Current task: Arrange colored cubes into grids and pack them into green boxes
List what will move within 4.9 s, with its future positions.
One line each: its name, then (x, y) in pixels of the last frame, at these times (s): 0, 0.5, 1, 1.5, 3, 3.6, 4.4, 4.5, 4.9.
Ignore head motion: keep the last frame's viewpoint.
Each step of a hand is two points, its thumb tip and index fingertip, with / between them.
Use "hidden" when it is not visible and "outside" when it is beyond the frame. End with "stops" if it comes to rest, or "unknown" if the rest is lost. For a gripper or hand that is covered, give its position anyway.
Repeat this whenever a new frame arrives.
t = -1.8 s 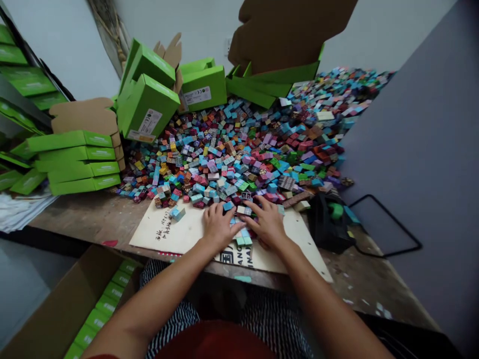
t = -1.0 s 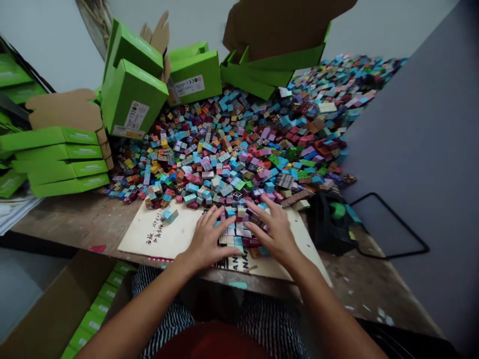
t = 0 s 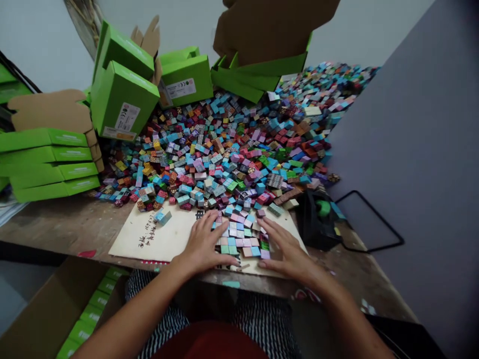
left hand: (237, 256)/(229, 218) (240, 260)/(233, 226) (236, 259)/(234, 225) (248, 262)/(239, 231) (235, 225)/(234, 213) (243, 261)/(247, 240) (233, 227)/(231, 212) (235, 233)/(231, 214) (250, 262)/(254, 244)
right hand: (255, 260)/(254, 221) (249, 244)/(248, 219) (252, 251)/(250, 225) (273, 234)/(270, 225) (239, 255)/(239, 234) (250, 218)/(243, 215) (255, 257)/(247, 239) (261, 253)/(254, 236) (245, 216)/(240, 208)

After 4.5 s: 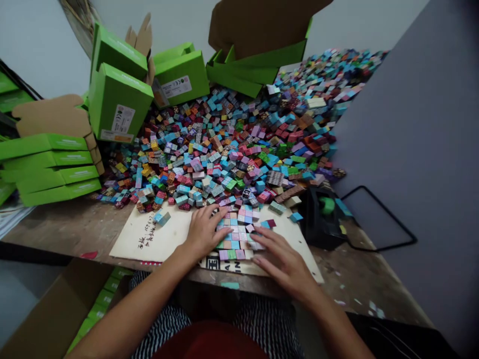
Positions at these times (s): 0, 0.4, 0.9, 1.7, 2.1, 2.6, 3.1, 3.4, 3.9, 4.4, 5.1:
left hand: (234, 233)/(229, 214) (249, 262)/(253, 243) (246, 265)/(249, 248) (256, 267)/(254, 234) (256, 267)/(255, 236) (256, 267)/(254, 236) (258, 269)/(254, 231) (260, 263)/(249, 212) (260, 260)/(256, 218) (251, 241)/(251, 219) (244, 264)/(250, 247)
right hand: (260, 253)/(252, 235) (245, 215)/(239, 207) (240, 217)/(233, 211) (265, 230)/(259, 220) (265, 222)/(270, 220) (260, 221)/(258, 223) (257, 210)/(251, 205) (262, 211)/(252, 207) (261, 213)/(250, 208) (273, 273)/(267, 260) (281, 214)/(274, 206)

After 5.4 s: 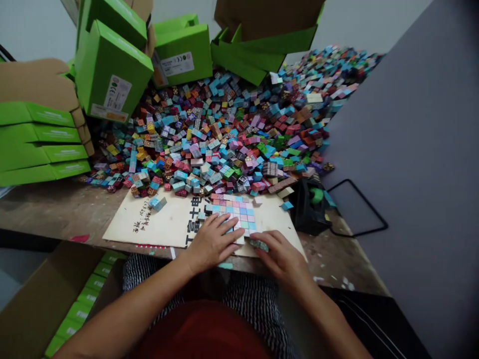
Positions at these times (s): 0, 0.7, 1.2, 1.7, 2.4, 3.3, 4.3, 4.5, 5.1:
grid of pastel colored cubes: (233, 218) (233, 221) (222, 219) (223, 220) (232, 221) (227, 218) (233, 219) stops
left hand: (239, 247)/(245, 232) (243, 247)/(244, 231) (186, 207)/(192, 200) (160, 199)/(157, 188) (217, 248)/(219, 213) (205, 235)/(214, 210) (200, 207)/(202, 197) (210, 199)/(214, 196) (210, 199)/(215, 196)
right hand: (261, 246)/(252, 237) (265, 245)/(260, 234) (225, 213)/(220, 203) (228, 211)/(223, 197) (250, 214)/(244, 202) (217, 225)/(214, 207) (217, 226)/(213, 219) (216, 225)/(214, 218) (216, 228)/(216, 206)

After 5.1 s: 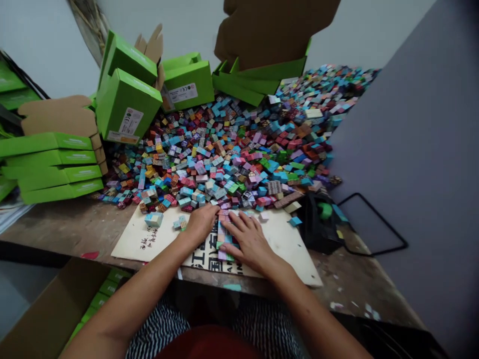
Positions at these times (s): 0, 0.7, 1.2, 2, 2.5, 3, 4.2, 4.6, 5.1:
grid of pastel colored cubes: (241, 237) (242, 238) (242, 238) (244, 240) (241, 243) (239, 243) (230, 239) stops
left hand: (216, 215)/(221, 212) (217, 214)/(222, 212) (217, 216)/(223, 212) (244, 219)/(242, 215) (222, 230)/(219, 227) (228, 269)/(230, 231) (218, 260)/(221, 238) (220, 261)/(222, 238) (223, 264)/(231, 248)
right hand: (222, 246)/(222, 222) (265, 221)/(260, 212) (262, 223)/(259, 214) (238, 277)/(228, 267) (259, 254)/(264, 267) (258, 269)/(256, 235) (247, 265)/(244, 240) (246, 264)/(243, 238) (246, 267)/(237, 248)

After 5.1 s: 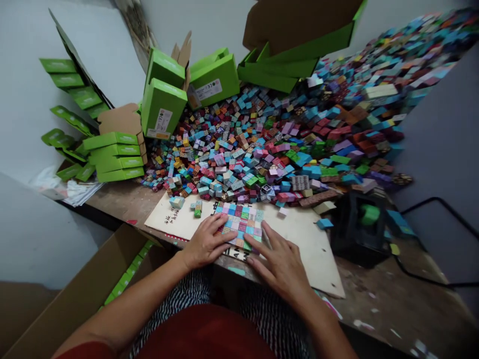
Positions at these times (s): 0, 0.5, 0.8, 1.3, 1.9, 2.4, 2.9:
left hand: (229, 246)/(238, 234) (231, 248)/(237, 233) (236, 243)/(237, 226) (248, 248)/(248, 223) (261, 253)/(259, 222) (260, 253)/(259, 223) (224, 232)/(225, 217)
right hand: (253, 255)/(246, 236) (254, 255)/(246, 236) (253, 256)/(246, 236) (256, 213)/(249, 208) (251, 208)/(244, 206) (247, 207)/(241, 205) (228, 202)/(227, 202)

